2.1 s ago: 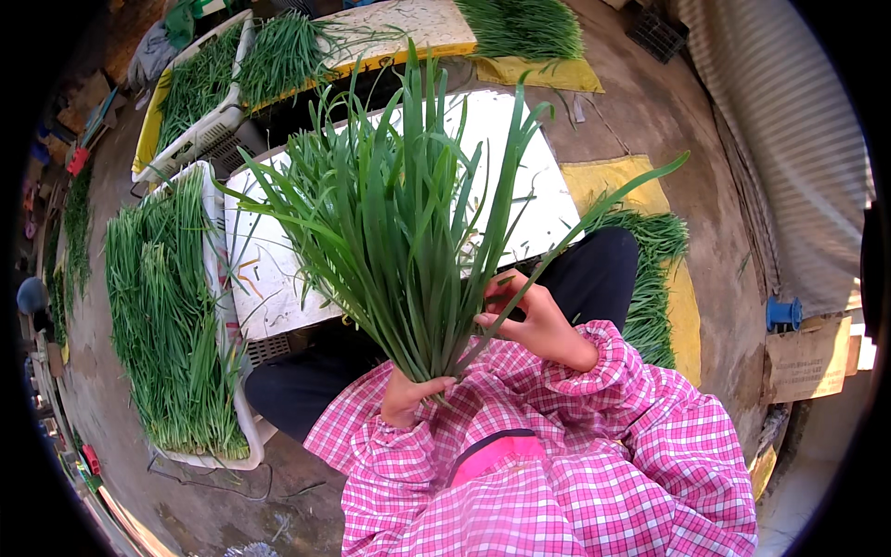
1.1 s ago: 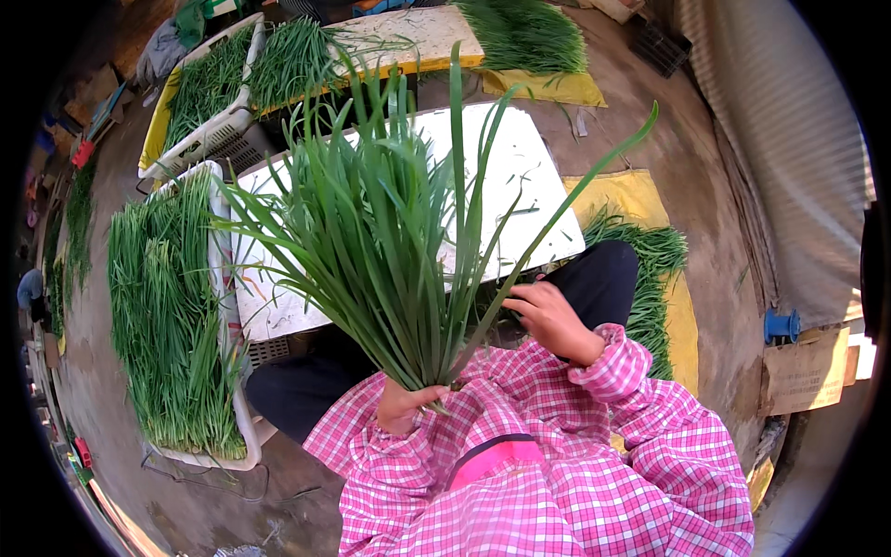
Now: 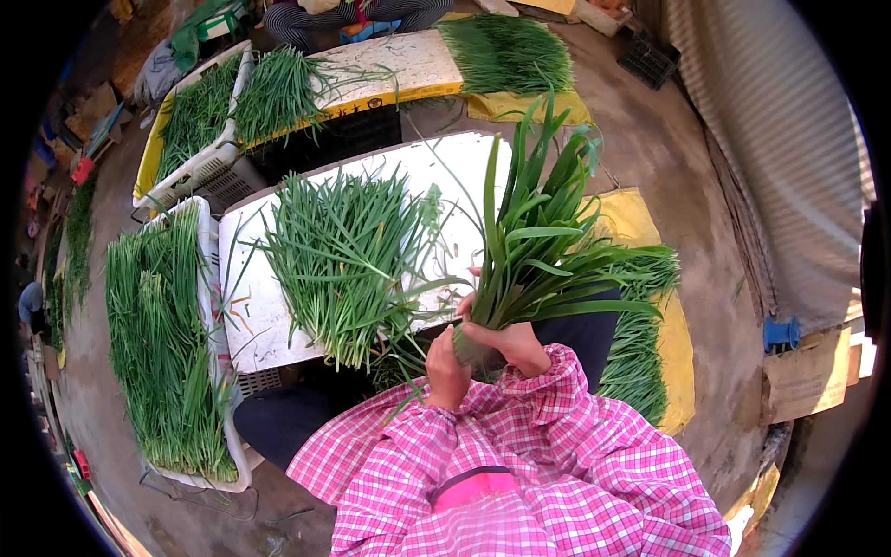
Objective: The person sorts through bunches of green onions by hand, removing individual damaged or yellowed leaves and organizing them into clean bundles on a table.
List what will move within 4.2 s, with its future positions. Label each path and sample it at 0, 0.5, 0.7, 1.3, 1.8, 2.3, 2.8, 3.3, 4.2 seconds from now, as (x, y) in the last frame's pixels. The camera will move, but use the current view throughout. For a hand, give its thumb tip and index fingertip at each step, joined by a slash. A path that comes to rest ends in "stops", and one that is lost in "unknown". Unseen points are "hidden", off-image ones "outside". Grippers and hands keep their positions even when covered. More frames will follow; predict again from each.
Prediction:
large bunch of green onions: (529, 262) (590, 206) (577, 209) (659, 316) (600, 242) (579, 262) (585, 248) (485, 203) (492, 309)
left hand: (465, 349)/(451, 323) (456, 352)/(434, 331) (451, 351)/(433, 331) (546, 399)/(505, 312) (516, 314)/(498, 271) (522, 289)/(515, 255) (527, 286)/(518, 247) (516, 322)/(493, 281) (498, 419)/(501, 402)
right hand: (466, 328)/(475, 269) (527, 231)/(535, 225) (521, 235)/(527, 226) (585, 373)/(591, 338) (510, 307)/(516, 272) (515, 288)/(516, 251) (522, 273)/(522, 254) (482, 302)/(484, 238) (481, 378)/(452, 391)

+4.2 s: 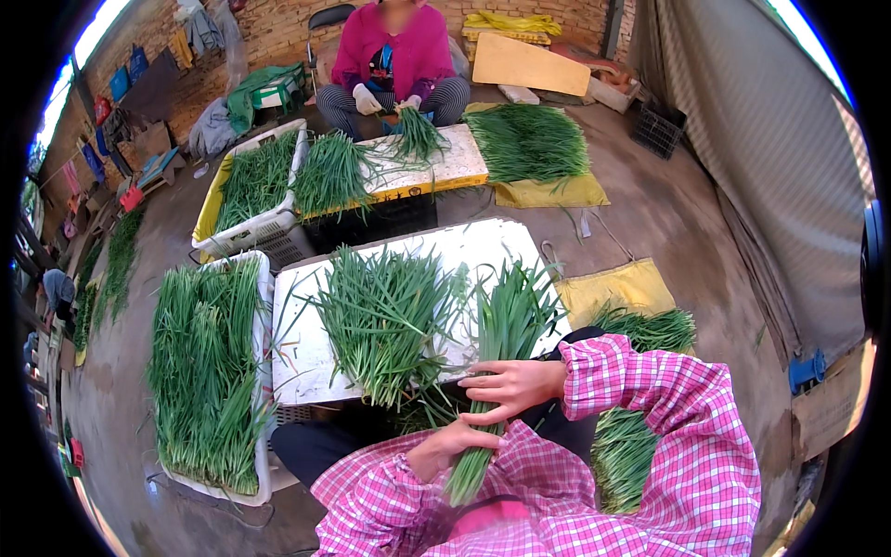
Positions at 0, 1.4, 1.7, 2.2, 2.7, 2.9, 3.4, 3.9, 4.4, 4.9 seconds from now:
large bunch of green onions: (501, 351) (659, 494) (682, 425) (682, 377) (670, 378) (667, 376) (668, 355) hidden hidden hidden
single green onion stalk: hidden hidden hidden hidden hidden hidden hidden hidden (408, 321) (431, 331)
left hand: (504, 441)/(508, 430) (421, 424)/(426, 410) (447, 398)/(449, 384) (498, 363)/(497, 357) (505, 363)/(491, 352) (514, 363)/(497, 351) (469, 381)/(469, 376) (383, 431)/(392, 408) (361, 417)/(361, 408) (397, 397)/(403, 383)
right hand: (491, 406)/(466, 413) (649, 488)/(651, 486) (675, 415)/(673, 423) (685, 365)/(694, 372) (675, 362)/(691, 366) (672, 369)/(680, 369) (652, 421)/(660, 410) (660, 355)/(659, 340) (418, 340)/(435, 330) (454, 376)/(443, 390)

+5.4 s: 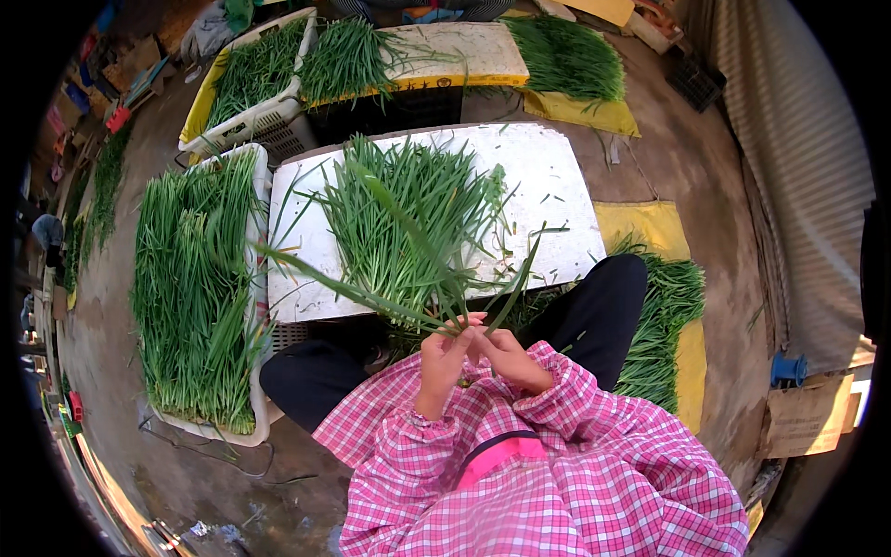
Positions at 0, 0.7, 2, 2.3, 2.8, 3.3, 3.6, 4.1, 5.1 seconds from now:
single green onion stalk: (443, 290) (270, 287) (368, 247) (360, 249) (362, 251) (372, 250) (377, 251) (380, 253) (376, 245)
small bunch of green onions: hidden hidden hidden hidden (454, 236) (466, 240) (475, 242) (464, 241) (470, 244)
left hand: (468, 327)/(474, 320) (314, 315)/(318, 311) (378, 286)/(373, 279) (368, 284)/(364, 276) (373, 287)/(371, 282) (382, 289)/(379, 284) (387, 292)/(384, 287) (391, 293)/(388, 286) (385, 287)/(386, 279)
right hand: (474, 334)/(461, 346) (411, 290)/(432, 273) (396, 289)/(425, 300) (408, 295)/(423, 299) (443, 287)/(453, 295) (466, 288)/(466, 292) (480, 287)/(478, 291) (435, 285)/(488, 273) (460, 289)/(471, 300)

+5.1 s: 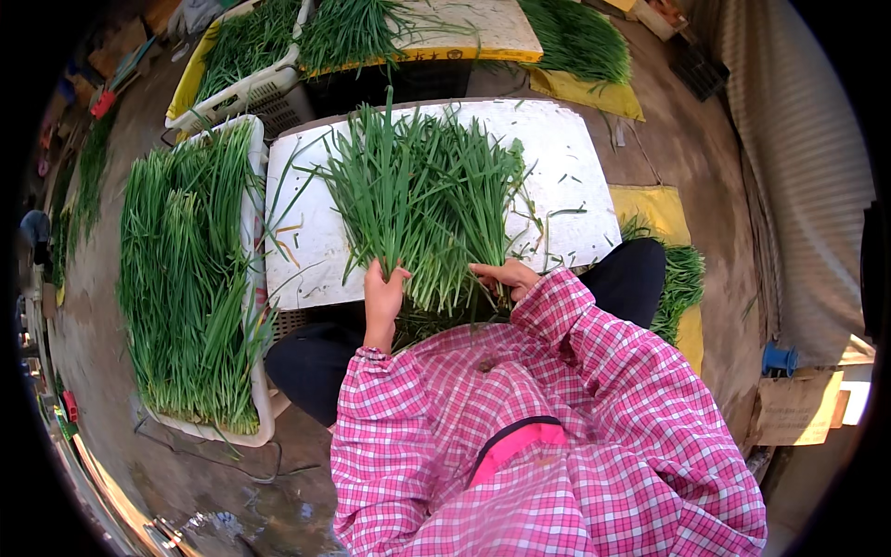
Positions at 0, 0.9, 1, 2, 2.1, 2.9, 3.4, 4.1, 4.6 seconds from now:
single green onion stalk: (387, 223) (410, 233) (436, 224) (527, 235) (528, 234) (515, 225) (546, 213) (569, 220) (569, 220)
small bunch of green onions: (484, 223) (551, 184) (578, 162) (558, 205) (558, 204) (668, 223) (688, 258) (573, 229) (523, 232)
left hand: (398, 268)/(398, 259) (416, 268)/(423, 265) (445, 266)/(453, 260) (532, 291)/(523, 269) (538, 294)/(527, 269) (521, 293)/(527, 275) (552, 256)/(549, 249) (617, 275)/(610, 227) (577, 268)/(562, 211)
right hand: (474, 270)/(484, 280) (552, 238)/(555, 245) (585, 222)/(592, 231) (534, 285)/(533, 271) (532, 288)/(533, 270) (619, 278)/(618, 268) (641, 301)/(642, 290) (584, 350)/(570, 335) (564, 369)/(545, 355)

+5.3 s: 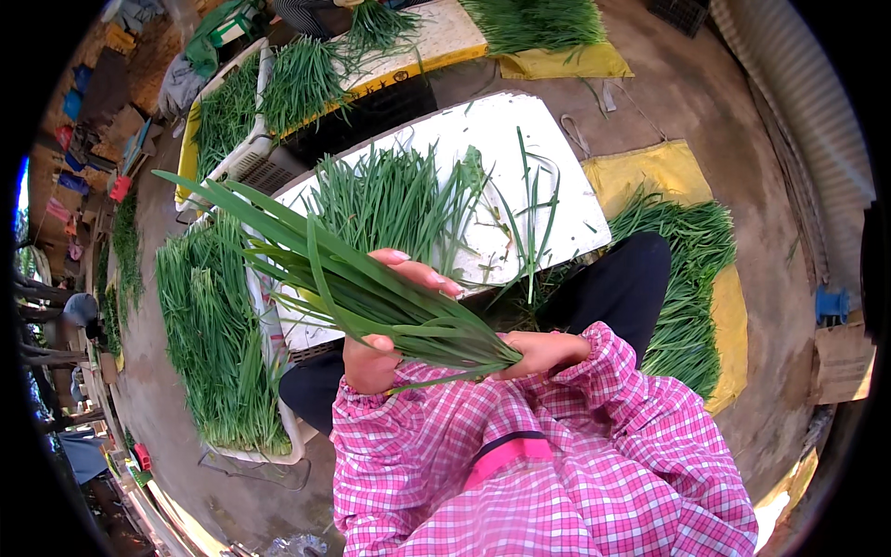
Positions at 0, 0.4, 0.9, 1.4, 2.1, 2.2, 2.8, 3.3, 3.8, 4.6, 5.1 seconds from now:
small bunch of green onions: (383, 299) (361, 317) (341, 331) (428, 245) (466, 407) (466, 417) (363, 425) (360, 408) (332, 395) (325, 392) (322, 398)
yellowed onion leaves: hidden hidden hidden hidden (494, 319) (486, 324) (515, 344) (485, 362) (504, 307) (468, 336) (492, 313)
left hand: (390, 344)/(399, 252) (407, 362)/(409, 291) (372, 325)/(390, 347) (449, 227)/(446, 255) (422, 526)/(409, 472) (420, 545)/(406, 489) outside/(305, 543) (267, 539)/(306, 496) (161, 475)/(218, 477) (159, 462)/(213, 478) (162, 462)/(214, 478)
right hand: (496, 380)/(477, 371) (493, 383)/(476, 376) (491, 376)/(473, 368) (528, 292)/(521, 262) (481, 355)/(456, 329) (469, 349)/(462, 336) (485, 342)/(476, 364) (455, 373)/(457, 398) (482, 312)/(467, 301) (444, 350)/(430, 341) (478, 293)/(456, 308)

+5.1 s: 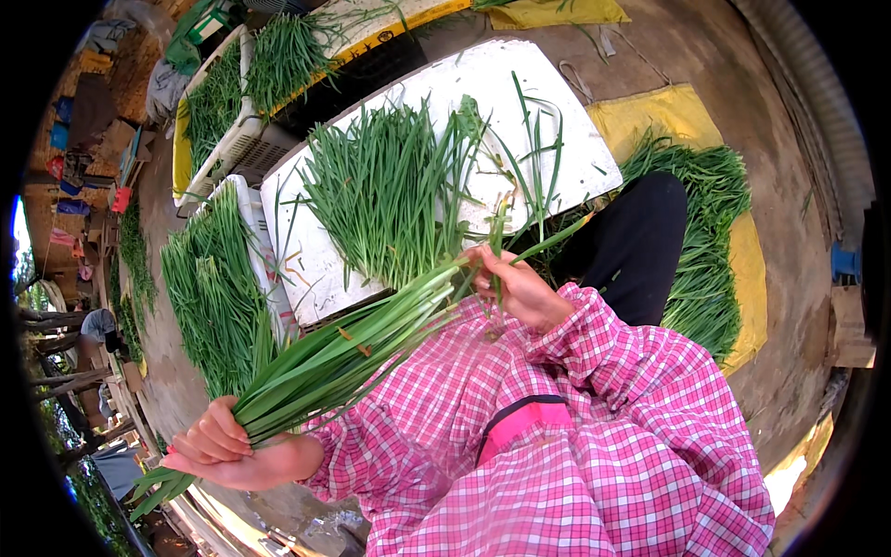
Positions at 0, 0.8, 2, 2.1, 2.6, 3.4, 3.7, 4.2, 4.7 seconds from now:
small bunch of green onions: (323, 370) (317, 371) (342, 363) (340, 365) (321, 371) (304, 362) (411, 174) (543, 169) (571, 197)
left hand: (166, 457)/(218, 467) (168, 447)/(218, 459) (218, 420)/(275, 432) (202, 411)/(254, 432) (186, 419)/(229, 444) (215, 356)/(274, 384) (404, 257)/(331, 205) (499, 304)/(468, 274) (503, 308)/(492, 302)
right hand: (484, 244)/(462, 262) (514, 283)/(509, 262) (545, 267)/(537, 273) (531, 273)/(519, 267) (484, 308)/(469, 295) (421, 367)/(375, 255) (408, 268)/(402, 246) (516, 196)/(488, 202) (554, 228)/(520, 233)

